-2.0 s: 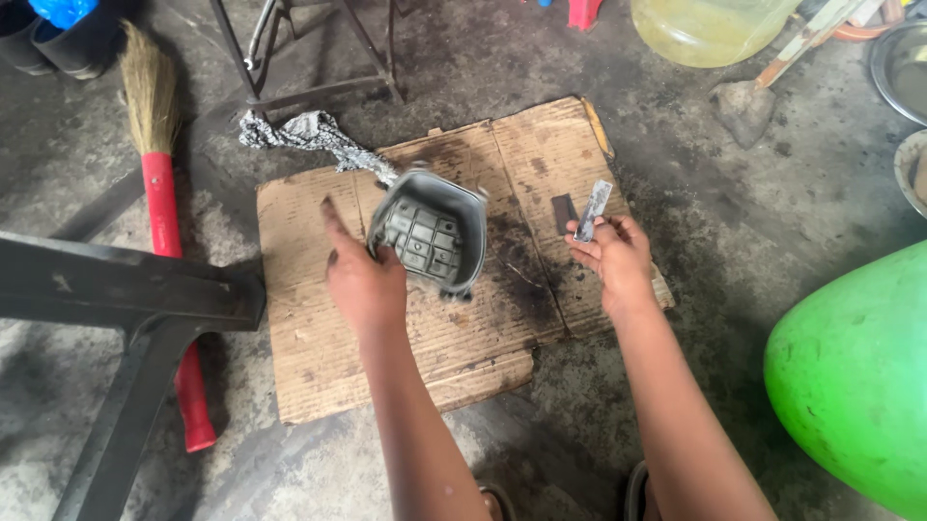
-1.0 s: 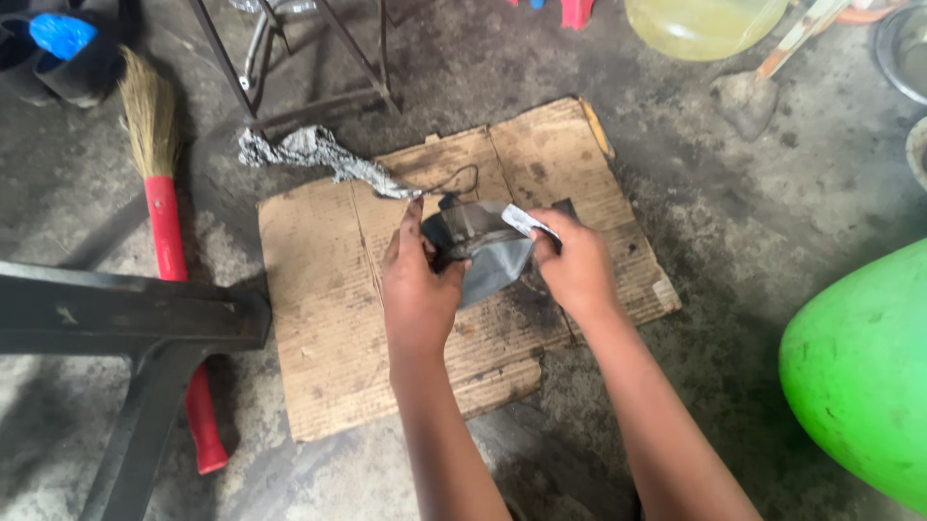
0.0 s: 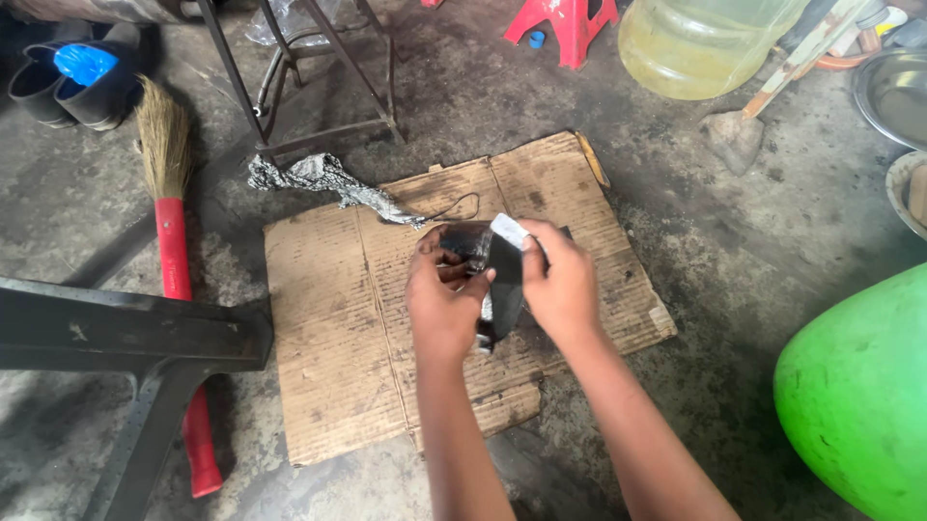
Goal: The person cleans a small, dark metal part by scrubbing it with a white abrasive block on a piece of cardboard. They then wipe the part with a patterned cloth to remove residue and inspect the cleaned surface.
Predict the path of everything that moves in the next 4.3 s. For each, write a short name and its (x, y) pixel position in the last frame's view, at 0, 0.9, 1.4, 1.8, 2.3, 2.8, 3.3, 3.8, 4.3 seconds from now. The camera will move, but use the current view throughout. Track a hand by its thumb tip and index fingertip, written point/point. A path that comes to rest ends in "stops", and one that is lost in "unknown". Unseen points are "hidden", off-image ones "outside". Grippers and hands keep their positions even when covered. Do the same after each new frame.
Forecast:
dark metal engine cover: (487, 281) (476, 273) (464, 265) (473, 263) (480, 261) (482, 262) (483, 258) (483, 255) (481, 264)
white abrasive piece: (514, 234) (572, 234) (506, 263) (506, 275) (527, 257) (516, 286) (532, 266) (509, 255) (521, 257)
left hand: (492, 274)/(450, 238) (435, 260)/(394, 268) (435, 271)/(414, 266) (449, 267)/(430, 268) (464, 270)/(445, 270) (469, 265)/(450, 266) (469, 263)/(450, 266) (474, 260)/(459, 267) (480, 261)/(462, 266)
right hand: (529, 245)/(521, 224) (576, 246)/(573, 226) (511, 270)/(521, 259) (510, 287)/(518, 292) (530, 260)/(532, 269) (517, 285)/(521, 291) (534, 273)/(542, 281) (516, 258)/(518, 268) (526, 251)/(528, 260)

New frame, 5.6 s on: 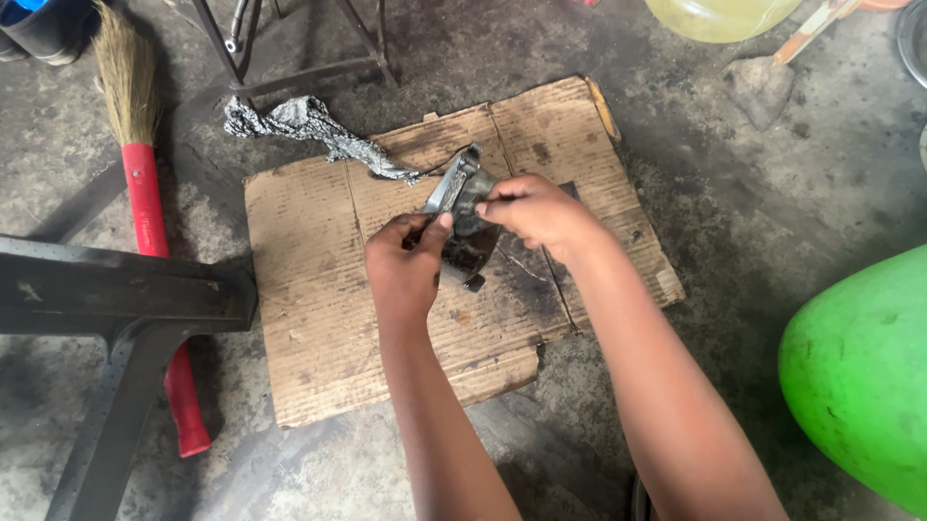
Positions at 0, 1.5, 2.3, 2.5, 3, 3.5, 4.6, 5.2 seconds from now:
dark metal engine cover: (463, 216) (471, 214) (484, 206) (484, 202) stops
white abrasive piece: (482, 207) (500, 197) (523, 182) (530, 183) (530, 185) (534, 193) (518, 215) (523, 203)
left hand: (449, 215)/(439, 223) (461, 210)/(442, 218) (480, 202)/(458, 208) (475, 199)/(453, 208) (478, 197)/(458, 211) (474, 196)/(454, 210) (462, 194)/(448, 206) (458, 193)/(446, 205)
right hand: (484, 206)/(485, 210) (505, 192)/(506, 205) (535, 191)/(539, 184) (547, 188)/(537, 190) (540, 195)/(536, 198) (544, 211)/(542, 228) (534, 226)/(528, 243) (542, 225)/(538, 238)

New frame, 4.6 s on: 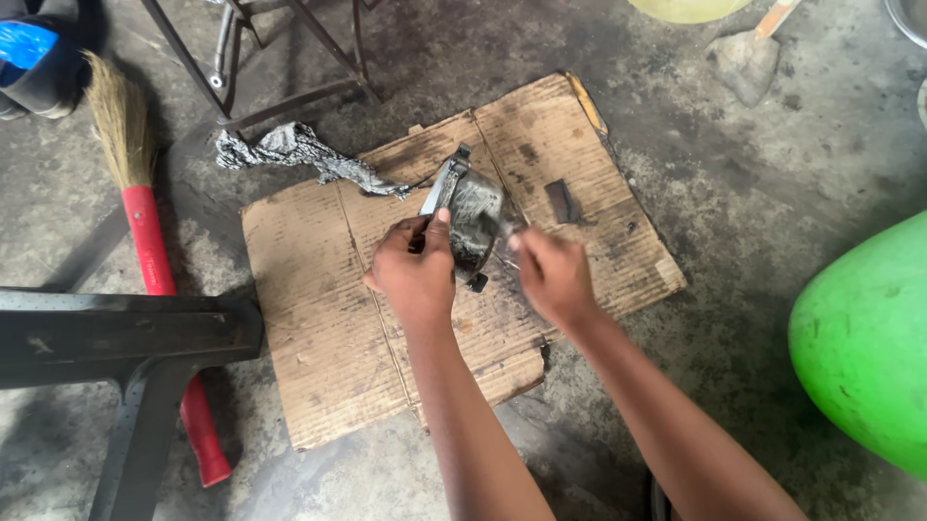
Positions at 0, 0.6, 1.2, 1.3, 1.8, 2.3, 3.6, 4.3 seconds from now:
white abrasive piece: (507, 227) (512, 213) (524, 194) (518, 196) (517, 200) (513, 204) (541, 203) (516, 210)
right hand: (525, 236)/(520, 254) (534, 234)/(531, 248) (537, 203)/(541, 214) (534, 206)/(538, 218) (530, 210)/(531, 220) (527, 215)/(531, 231) (559, 211)/(554, 229) (533, 221)/(535, 237)

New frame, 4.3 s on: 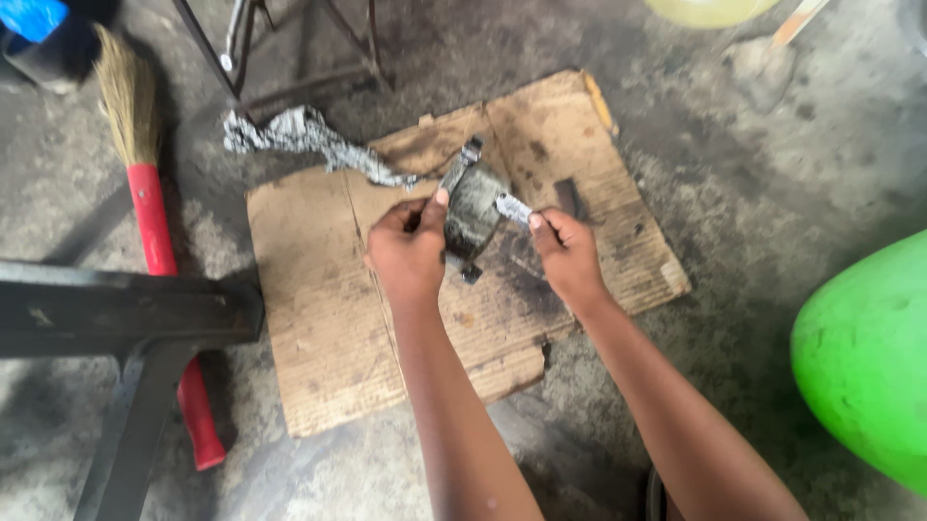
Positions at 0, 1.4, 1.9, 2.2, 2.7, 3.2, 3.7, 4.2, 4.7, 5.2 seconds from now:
white abrasive piece: (516, 210) (480, 196) (480, 200) (481, 196) (487, 197) (495, 192) (476, 195) (488, 159) (484, 161) (510, 203)
left hand: (441, 195)/(432, 207) (441, 203)/(434, 212) (438, 203)/(435, 215) (443, 198)/(437, 210) (448, 194)/(436, 211) (446, 194)/(441, 214) (445, 194)/(439, 210) (444, 190)/(438, 208) (454, 184)/(442, 204) (468, 186)/(452, 214)
right hand: (532, 221)/(533, 237) (495, 205)/(503, 211) (497, 207)/(503, 218) (498, 202)/(507, 209) (502, 208)/(506, 215) (509, 203)/(517, 210) (488, 194)/(494, 202) (498, 172)/(507, 181) (502, 169)/(509, 176) (532, 207)/(535, 224)

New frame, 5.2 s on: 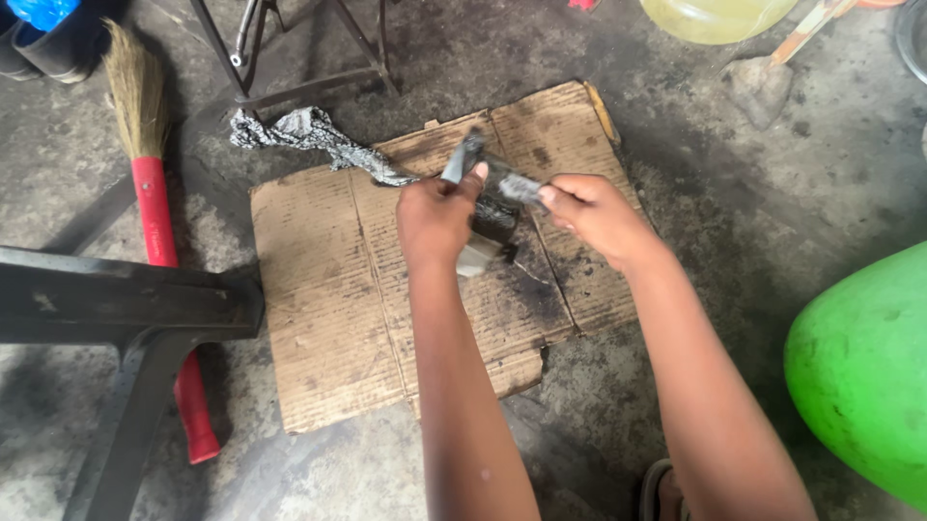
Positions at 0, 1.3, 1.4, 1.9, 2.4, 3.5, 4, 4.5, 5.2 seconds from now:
white abrasive piece: (523, 190) (518, 192) (536, 185) (535, 179) (526, 183) (525, 181) (558, 181) (545, 188) (627, 170)
left hand: (482, 169)/(464, 198) (474, 141)/(474, 154) (478, 141)/(476, 152) (479, 140)/(482, 164) (480, 136)/(481, 162) (488, 153)/(491, 167) (518, 160)/(517, 197) (506, 153)/(514, 186) (457, 180)/(465, 200)
right hand: (545, 195)/(547, 212) (533, 203)/(526, 219) (541, 198)/(533, 216) (544, 195)/(535, 213) (533, 197)/(527, 220) (542, 189)/(550, 206) (562, 189)/(567, 208) (558, 200)/(558, 216) (630, 190)/(619, 202)

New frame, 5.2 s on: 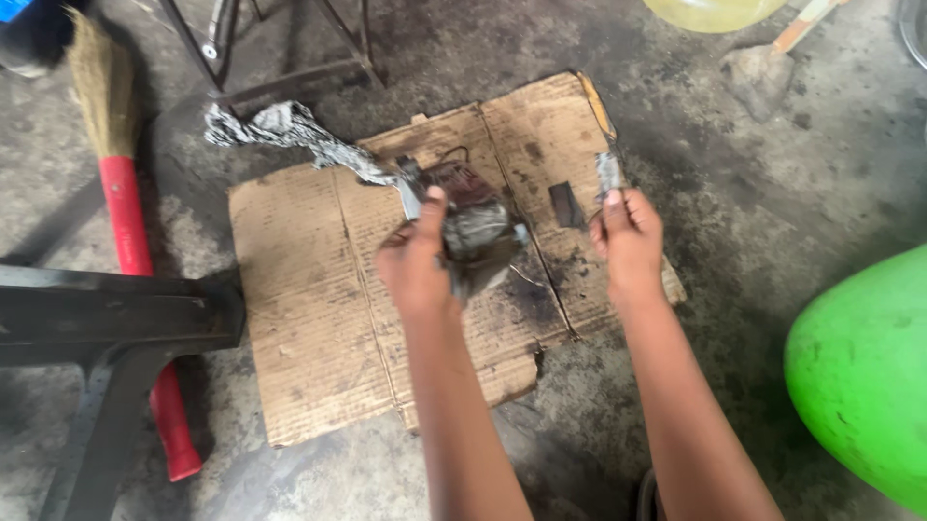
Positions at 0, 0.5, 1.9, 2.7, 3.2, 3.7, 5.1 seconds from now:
dark metal engine cover: (462, 226) (465, 216) (463, 278) (453, 302) stops
white abrasive piece: (608, 177) (650, 211) (578, 173) (496, 198) (486, 206) (468, 208) (520, 172)
left hand: (432, 196)/(441, 216) (466, 181)/(470, 219) (477, 297)/(443, 287) (486, 219)/(487, 209) (480, 227)/(472, 230) (458, 219)/(456, 225) outside
right hand: (612, 197)/(602, 209) (667, 214)/(660, 211) (579, 197)/(570, 192) (515, 225)/(505, 231) (513, 232)/(507, 230) (493, 236)/(490, 231) (534, 195)/(527, 199)

